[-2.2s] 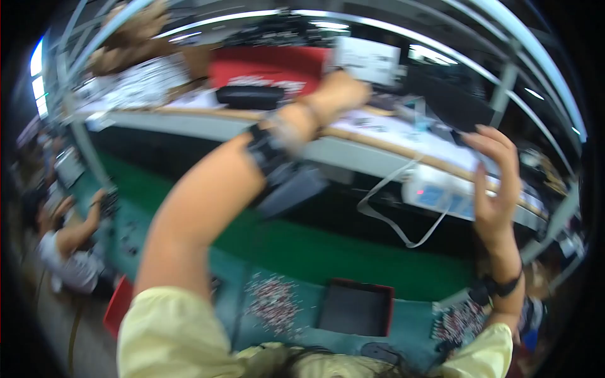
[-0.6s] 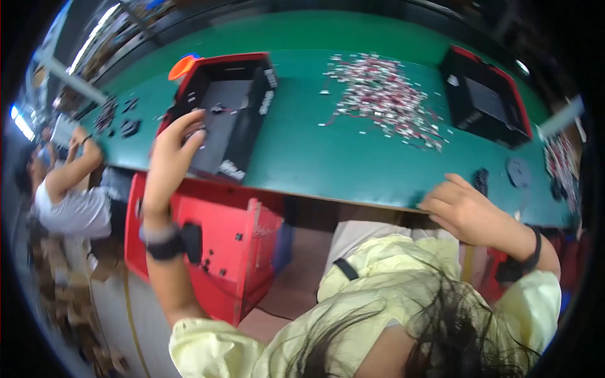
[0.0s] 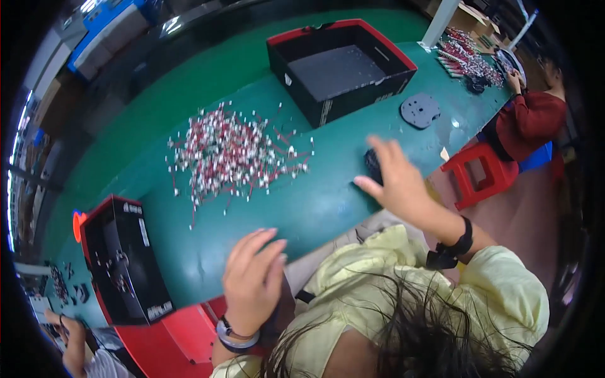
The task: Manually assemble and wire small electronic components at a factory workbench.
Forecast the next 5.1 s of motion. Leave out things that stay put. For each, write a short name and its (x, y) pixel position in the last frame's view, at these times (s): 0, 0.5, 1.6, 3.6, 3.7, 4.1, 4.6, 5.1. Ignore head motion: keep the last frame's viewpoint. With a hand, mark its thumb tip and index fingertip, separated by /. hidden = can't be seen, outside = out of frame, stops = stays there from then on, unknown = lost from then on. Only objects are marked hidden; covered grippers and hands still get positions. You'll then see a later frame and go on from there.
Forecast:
stack of black plastic housings: (373, 165) (309, 160) (257, 220) (257, 219) (257, 219) hidden hidden hidden
small black plastic housing: hidden hidden hidden (224, 212) (224, 213) (269, 188) (265, 178) (265, 181)
small circuit board with red wire: hidden hidden (296, 170) (289, 146) (292, 149) (277, 184) (279, 166) (273, 177)
left hand: (276, 255)/(277, 242) (299, 225)/(299, 208) (263, 216)/(249, 200) (232, 220)/(220, 201) (232, 222)/(220, 201) (277, 197)/(258, 168) (271, 187)/(259, 165) (275, 193)/(254, 171)
right hand: (365, 178)/(374, 142) (313, 175)/(310, 143) (306, 174)/(295, 161) (296, 143)/(292, 141) (301, 148)/(298, 146) (284, 182)/(278, 178) (283, 166)/(268, 160) (278, 176)/(273, 168)

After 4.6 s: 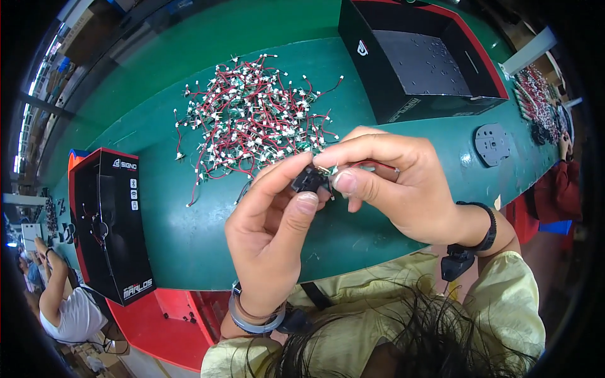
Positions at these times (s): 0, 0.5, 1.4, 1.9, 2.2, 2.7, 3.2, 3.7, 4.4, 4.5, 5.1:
small black plastic housing: (307, 180) (306, 184) (312, 192) (313, 197) (313, 188) (317, 190) (324, 193) (323, 183) (328, 186) (330, 187) (328, 196)
small circuit board with red wire: (334, 174) (321, 188) (326, 194) (323, 196) (319, 199) (322, 200) (329, 200) (328, 194) (328, 196) (331, 196) (329, 203)
left hand: (311, 198)/(303, 159) (315, 206)/(293, 165) (320, 214)/(295, 178) (321, 218)/(300, 172) (308, 212)/(310, 175) (309, 203)/(314, 177) (321, 205)/(319, 183) (321, 197)/(320, 173) (320, 200)/(328, 174) (326, 202)/(328, 173) (330, 209)/(322, 183)
right hand: (341, 176)/(320, 158) (330, 190)/(325, 173) (336, 192)/(334, 179) (332, 202)/(328, 186) (373, 207)/(348, 158) (346, 191)/(332, 177) (337, 204)/(339, 188) (332, 199)/(337, 180) (352, 198)/(342, 179) (349, 197)/(344, 181) (343, 208)/(346, 192)

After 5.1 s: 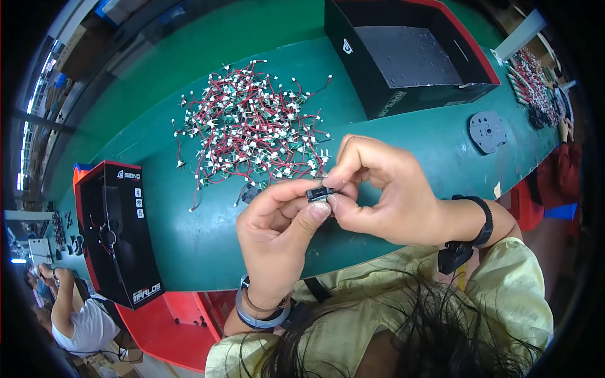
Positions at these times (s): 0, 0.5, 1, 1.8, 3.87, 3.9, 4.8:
small black plastic housing: (320, 194) (305, 187) (312, 189) (313, 190) hidden hidden hidden
small circuit board with red wire: (321, 200) (311, 191) (316, 193) (316, 195) hidden hidden hidden
left hand: (322, 207)/(313, 182) (310, 198)/(298, 170) (311, 200)/(298, 179) (315, 202)/(298, 184) (118, 326)/(106, 304) (120, 323)/(110, 301) (241, 226)/(235, 217)
right hand: (336, 204)/(337, 189) (336, 195)/(333, 177) (332, 183)/(314, 164) (327, 191)/(321, 179) (444, 142)/(418, 71) (392, 129)/(361, 79) (333, 124)/(321, 109)

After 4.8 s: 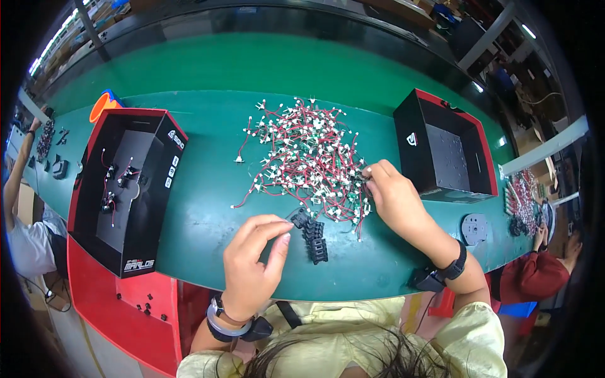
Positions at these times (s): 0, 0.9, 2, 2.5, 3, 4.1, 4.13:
small circuit board with red wire: hidden (376, 205) (377, 203) (374, 200) (376, 204) (389, 207) (392, 208)
left hand: (286, 238)/(286, 229) (247, 351)/(249, 350) (251, 344)/(251, 342) (258, 360)/(259, 358) (257, 354)/(258, 349) (263, 360)/(266, 351) (265, 361)/(268, 352)
right hand: (374, 187)/(372, 172) (386, 211)/(382, 200) (388, 211)/(384, 203) (386, 208)/(382, 201) (388, 215)/(384, 205) (398, 210)/(396, 203) (399, 209)/(397, 202)

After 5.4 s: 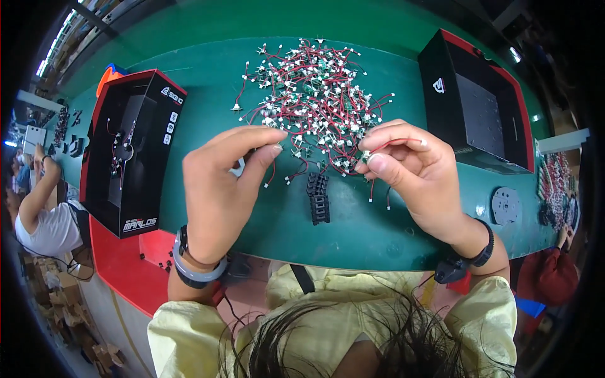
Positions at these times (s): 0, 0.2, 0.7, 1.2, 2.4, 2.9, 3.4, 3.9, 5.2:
small black plastic housing: (307, 162) (309, 160) (341, 171) (351, 174) (355, 180) (354, 179) (358, 186) (354, 187) (355, 175)
small circuit board with red wire: (368, 156) (371, 168) (365, 167) (369, 167) (365, 175) (362, 175) (364, 177) (362, 183) (355, 181)
left hand: (269, 153)/(279, 135) (312, 173)/(314, 136) (350, 192)/(337, 149) (353, 193)/(343, 149) (354, 199)/(343, 161) (351, 197)/(343, 163) (360, 201)/(350, 169) (358, 206)/(348, 172) (349, 194)/(347, 158)
right hand: (373, 162)/(370, 143) (376, 177)/(378, 163) (382, 165)/(368, 151) (377, 173)/(368, 156) (372, 176)/(370, 166) (368, 179)/(369, 168) (366, 181)/(368, 170) (368, 188)/(365, 174) (367, 188)/(361, 154)

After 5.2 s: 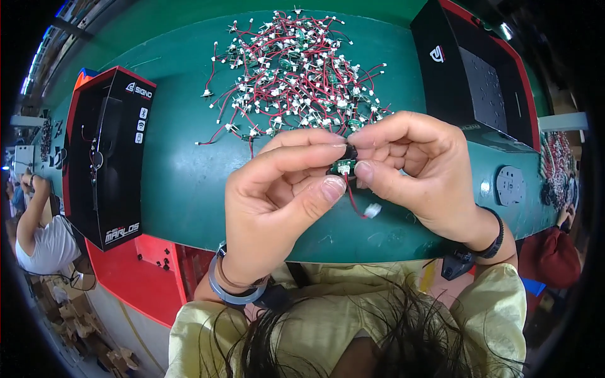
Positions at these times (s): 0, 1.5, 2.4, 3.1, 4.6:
stack of black plastic housings: hidden hidden hidden (301, 186) (255, 198)
small black plastic housing: (345, 163) (340, 168) (323, 175) hidden hidden
small circuit board with red wire: (345, 169) (343, 173) (328, 177) hidden hidden
small circuit board with red wire: hidden hidden hidden (396, 149) (367, 183)
left hand: (339, 186)/(334, 143) (346, 185)/(339, 140) (333, 208)/(312, 165) (293, 235)/(277, 217) (279, 203)/(265, 177)
right hand: (361, 177)/(351, 136) (361, 178)/(364, 146) (400, 126)/(388, 82) (427, 170)/(424, 156) (371, 193)/(367, 169)

